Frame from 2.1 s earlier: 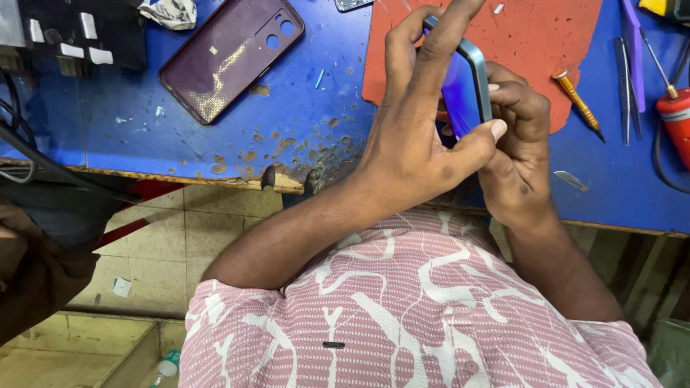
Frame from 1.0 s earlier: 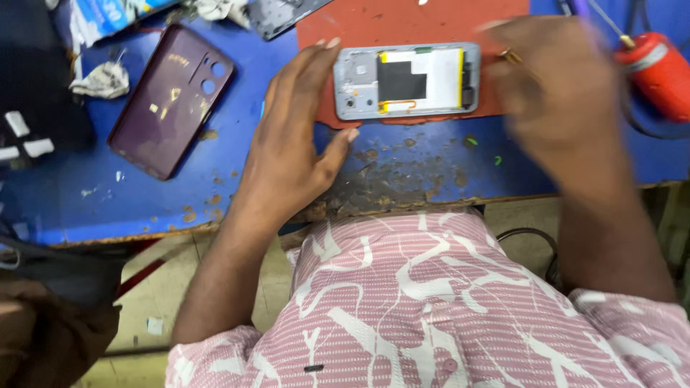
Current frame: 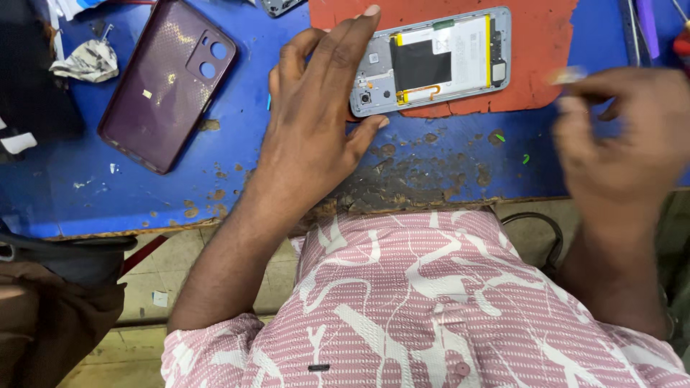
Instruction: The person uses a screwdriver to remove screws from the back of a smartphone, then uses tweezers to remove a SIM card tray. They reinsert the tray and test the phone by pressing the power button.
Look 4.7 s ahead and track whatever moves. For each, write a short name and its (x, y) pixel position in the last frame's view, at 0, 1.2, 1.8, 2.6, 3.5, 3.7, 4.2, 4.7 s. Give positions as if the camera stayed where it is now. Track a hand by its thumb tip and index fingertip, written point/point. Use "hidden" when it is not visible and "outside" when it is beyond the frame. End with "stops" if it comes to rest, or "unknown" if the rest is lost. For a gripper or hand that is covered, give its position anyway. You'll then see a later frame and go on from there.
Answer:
smartphone with back cover removed: (429, 63) (414, 61) (416, 62) (416, 61) (425, 62) (426, 63) (432, 69) (433, 68)
orange precision screwdriver: (588, 88) hidden (371, 104) (360, 103) (400, 106) (440, 94) (467, 112) (474, 113)
left hand: (382, 122)/(365, 25) (383, 121)/(367, 13) (385, 122)/(368, 16) (383, 123)/(367, 14) (383, 108)/(376, 87) (383, 108)/(383, 92) (410, 103)/(390, 92) (407, 105)/(387, 96)
right hand: (576, 104)/(588, 94) (407, 130)/(402, 112) (445, 98)/(411, 85) (417, 87)/(403, 79) (442, 97)/(467, 61) (465, 93)/(509, 47) (478, 100)/(517, 59) (474, 102)/(520, 61)

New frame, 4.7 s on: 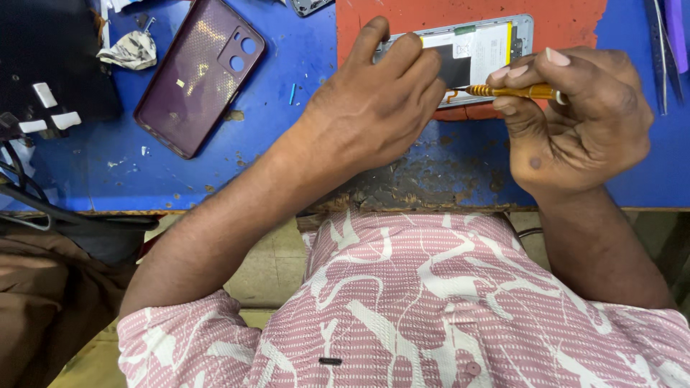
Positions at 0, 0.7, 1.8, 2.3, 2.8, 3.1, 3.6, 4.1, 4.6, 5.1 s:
orange precision screwdriver: (507, 92) (511, 93) (530, 92) (549, 76) (438, 99) (439, 105) hidden hidden hidden (418, 107)
right hand: (494, 98)/(543, 57) (496, 98)/(544, 61) (512, 93)/(568, 54) (541, 79)/(612, 31) (440, 101)/(457, 67) (438, 105)/(455, 74) (438, 107)/(416, 108) (443, 100)/(415, 95) (443, 98)/(416, 96) (429, 103)/(421, 90)

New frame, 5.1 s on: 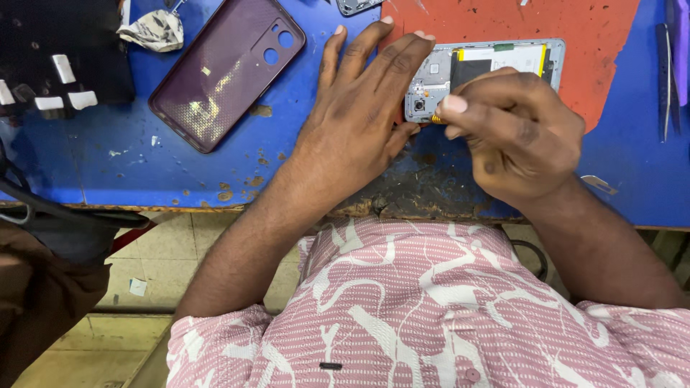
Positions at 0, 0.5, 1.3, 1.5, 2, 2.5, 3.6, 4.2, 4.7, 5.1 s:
smartphone with back cover removed: (482, 78) (487, 76) (491, 80) (492, 82) (494, 84) (494, 84) (498, 83) (499, 83) (501, 82) (506, 85)
orange precision screwdriver: (440, 119) (492, 106) (534, 96) (538, 92) (539, 79) (451, 117) hidden (436, 110) stops
left hand: (412, 131)/(425, 40) (420, 117)/(422, 97) (439, 119)/(423, 105) (436, 123)/(418, 111) unknown
right hand: (448, 116)/(448, 102) (486, 107)/(526, 82) (525, 106)/(577, 70) (526, 104)/(585, 66) (525, 83)/(583, 51) (453, 117)/(479, 89) (468, 102)/(436, 107) (455, 105)/(435, 95) (449, 105)/(441, 92) (451, 110)/(442, 106)

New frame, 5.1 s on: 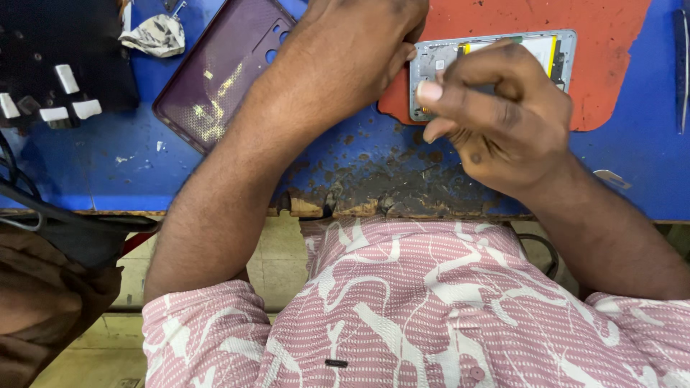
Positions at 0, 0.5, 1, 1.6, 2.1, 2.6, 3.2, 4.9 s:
smartphone with back cover removed: (492, 75) (493, 78) (488, 82) (476, 85) stops
orange precision screwdriver: (426, 108) (501, 92) (506, 65) (474, 77) (474, 80) (474, 83) (474, 81) (505, 38)
left hand: (414, 49)/(410, 22) (412, 83)/(417, 65) (404, 130)/(407, 109) (411, 117)/(408, 96) (411, 105)/(415, 89) (426, 81)/(439, 60) (425, 83)/(433, 66) unknown
right hand: (441, 104)/(425, 98) (498, 81)/(519, 53) (508, 67)/(526, 30) (497, 70)/(490, 49) (464, 96)/(475, 74) (486, 86)/(487, 70) (471, 87)/(476, 56) (526, 44)/(515, 11)

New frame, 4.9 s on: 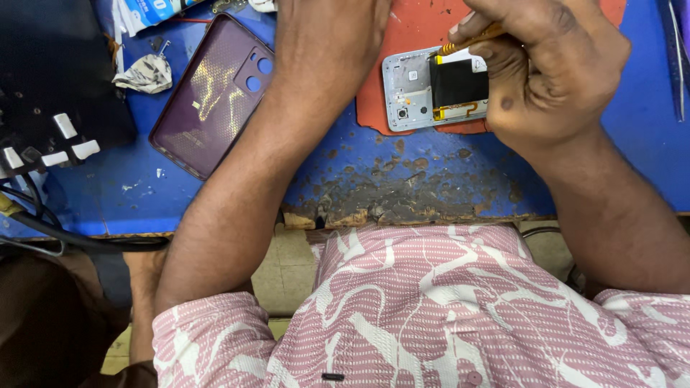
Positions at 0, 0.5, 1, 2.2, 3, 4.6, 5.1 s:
orange precision screwdriver: (474, 38) (468, 37) (462, 35) (455, 46) (526, 18) (498, 16) (430, 38)
right hand: (500, 41)/(477, 12) (476, 38)/(422, 30) (495, 19)/(459, 10) (468, 39)/(451, 13) (542, 28)/outside (523, 24)/outside (453, 35)/(422, 23)

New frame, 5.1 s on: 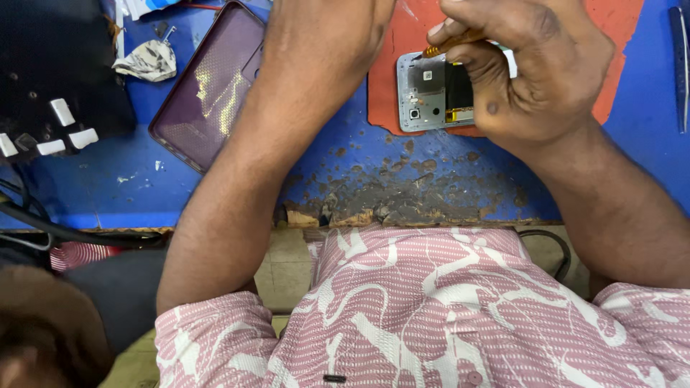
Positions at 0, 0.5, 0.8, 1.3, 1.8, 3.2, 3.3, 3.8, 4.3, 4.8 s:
orange precision screwdriver: (451, 43) (425, 54) (425, 52) (425, 50) (425, 47) (441, 77) (437, 80) (431, 82) (425, 84) hidden
right hand: (472, 40)/(445, 27) (462, 36)/(428, 31) (456, 25)/(418, 32) (449, 22)/(425, 15) (454, 23)/(412, 6) (462, 57)/(449, 42) (453, 63)/(443, 56) (431, 87)/(425, 88) (467, 74)/(426, 72) (456, 68)/(427, 71)

